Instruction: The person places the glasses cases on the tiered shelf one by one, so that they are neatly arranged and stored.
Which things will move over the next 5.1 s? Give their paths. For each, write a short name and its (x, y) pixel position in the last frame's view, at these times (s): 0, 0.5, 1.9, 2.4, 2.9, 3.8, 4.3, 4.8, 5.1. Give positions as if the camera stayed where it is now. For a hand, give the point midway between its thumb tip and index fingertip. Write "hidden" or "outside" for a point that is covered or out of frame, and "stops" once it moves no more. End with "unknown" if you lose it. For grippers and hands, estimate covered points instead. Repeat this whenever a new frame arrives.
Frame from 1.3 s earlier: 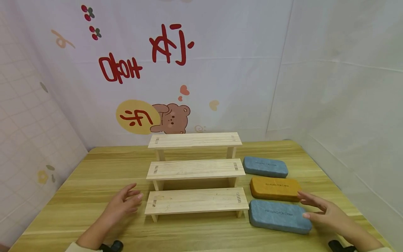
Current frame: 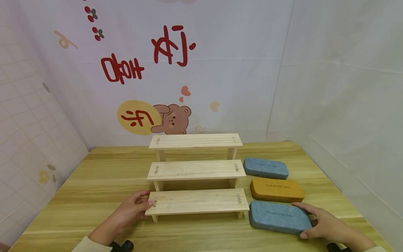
blue glasses case: (280, 217) (281, 217) (290, 205) (288, 188) (276, 172) (251, 151) (234, 141) (219, 134) (215, 133)
right hand: (297, 218) (300, 220) (312, 207) (310, 191) (296, 174) (269, 151) (250, 139) (236, 132) (231, 131)

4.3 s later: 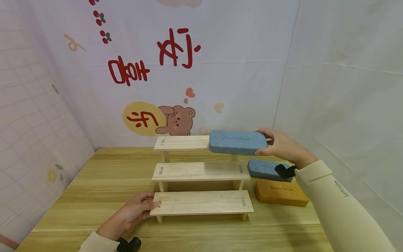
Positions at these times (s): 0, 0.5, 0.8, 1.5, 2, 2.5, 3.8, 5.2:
blue glasses case: (238, 142) (224, 135) (219, 135) (211, 137) stops
right hand: (255, 141) (240, 133) (235, 133) (227, 133) (224, 134) (224, 134) (247, 125) (295, 170)

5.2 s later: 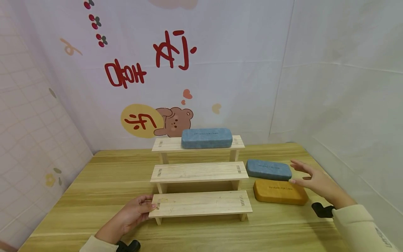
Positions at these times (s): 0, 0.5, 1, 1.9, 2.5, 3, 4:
mustard yellow glasses case: (280, 192) (280, 192) (280, 192) (283, 191) (283, 191) (285, 190) (290, 182)
right hand: (293, 170) (297, 183) (298, 190) (298, 193) (297, 192) (299, 190) (309, 183)

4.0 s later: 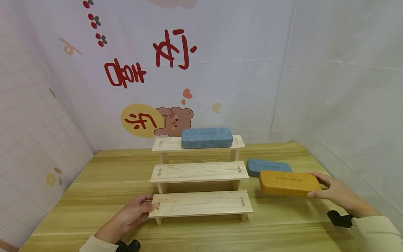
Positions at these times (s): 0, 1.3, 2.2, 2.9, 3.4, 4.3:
mustard yellow glasses case: (290, 183) (265, 171) (238, 167) (221, 166) (212, 166) (210, 167)
right hand: (310, 183) (285, 171) (256, 167) (239, 165) (231, 165) (228, 165)

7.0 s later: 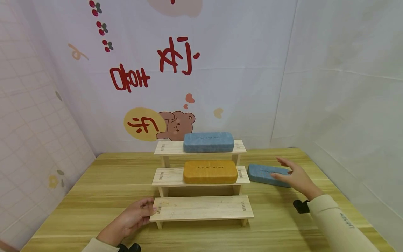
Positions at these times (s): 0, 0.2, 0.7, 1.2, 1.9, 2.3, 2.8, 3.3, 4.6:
blue glasses case: (269, 175) (269, 175) (269, 175) (269, 175) (271, 172) (271, 172) (273, 171) (278, 166) (291, 178)
right hand: (276, 166) (278, 167) (282, 172) (285, 176) (285, 177) (284, 177) (286, 175) (292, 171) (307, 175)

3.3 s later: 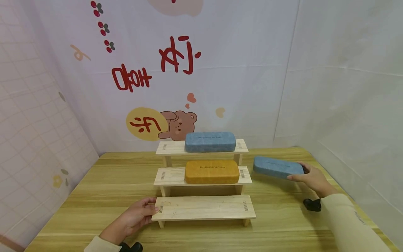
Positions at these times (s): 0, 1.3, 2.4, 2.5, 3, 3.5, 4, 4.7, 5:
blue glasses case: (278, 168) (289, 174) (278, 195) (275, 196) (258, 204) (242, 206) (230, 205) (220, 204) (216, 205)
right hand: (295, 171) (310, 175) (298, 192) (295, 193) (277, 198) (260, 201) (248, 200) (237, 201) (234, 201)

